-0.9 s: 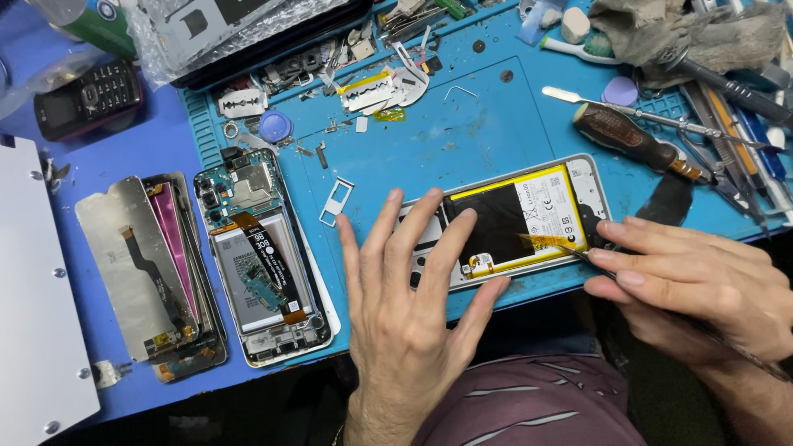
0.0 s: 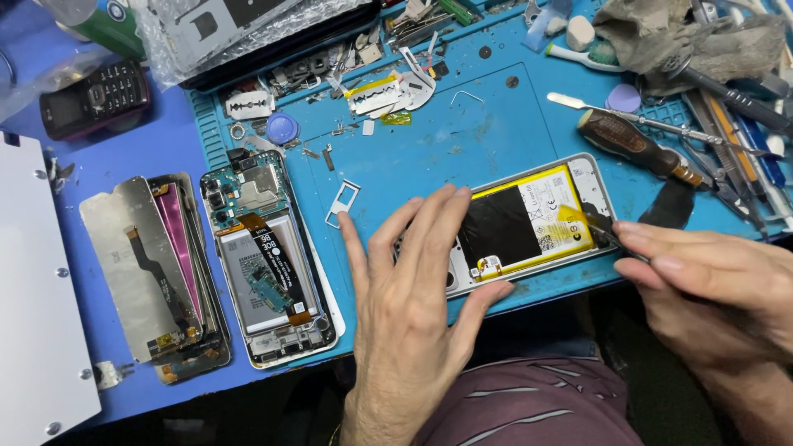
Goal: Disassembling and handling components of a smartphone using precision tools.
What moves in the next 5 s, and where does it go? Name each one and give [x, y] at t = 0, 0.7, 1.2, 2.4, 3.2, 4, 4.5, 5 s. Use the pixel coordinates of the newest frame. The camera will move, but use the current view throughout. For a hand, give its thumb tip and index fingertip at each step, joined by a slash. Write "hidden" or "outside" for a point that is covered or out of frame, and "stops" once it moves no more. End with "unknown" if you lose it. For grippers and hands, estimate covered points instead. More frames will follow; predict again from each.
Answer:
opened silver smartphone with yellow-edged battery: [509, 228] [515, 222] [515, 221] [512, 226] [513, 228] [507, 226] [508, 255] [512, 264]
black tweezers: [675, 282] [646, 318] [641, 315] [680, 289] [676, 286] [662, 250] [642, 258] [715, 184]
strip of yellow translucent tape: [574, 221] [555, 208] [551, 207] [551, 206] [552, 207] [558, 198] [559, 221] [568, 243]
left hand: [509, 292]/[463, 196] [520, 289]/[461, 202] [519, 288]/[461, 201] [520, 288]/[454, 199] [520, 289]/[451, 199] [519, 291]/[450, 199] [518, 309]/[444, 219] [511, 315]/[440, 222]
right hand: [628, 259]/[648, 262] [587, 271]/[604, 258] [583, 268]/[600, 257] [594, 250]/[623, 251] [593, 247]/[626, 254] [586, 228]/[606, 224] [579, 244]/[595, 230] [676, 183]/[681, 144]

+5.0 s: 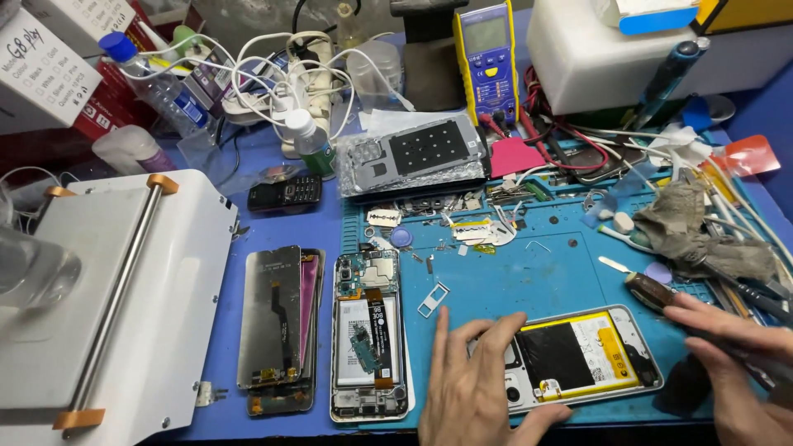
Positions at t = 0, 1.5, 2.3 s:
black tweezers: [731, 351] [699, 284] [711, 277]
left hand: [567, 407]/[519, 318] [564, 406]/[519, 318] [550, 398]/[485, 310]
right hand: [700, 345]/[699, 314] [715, 310]/[707, 279] [788, 269]/[769, 253]

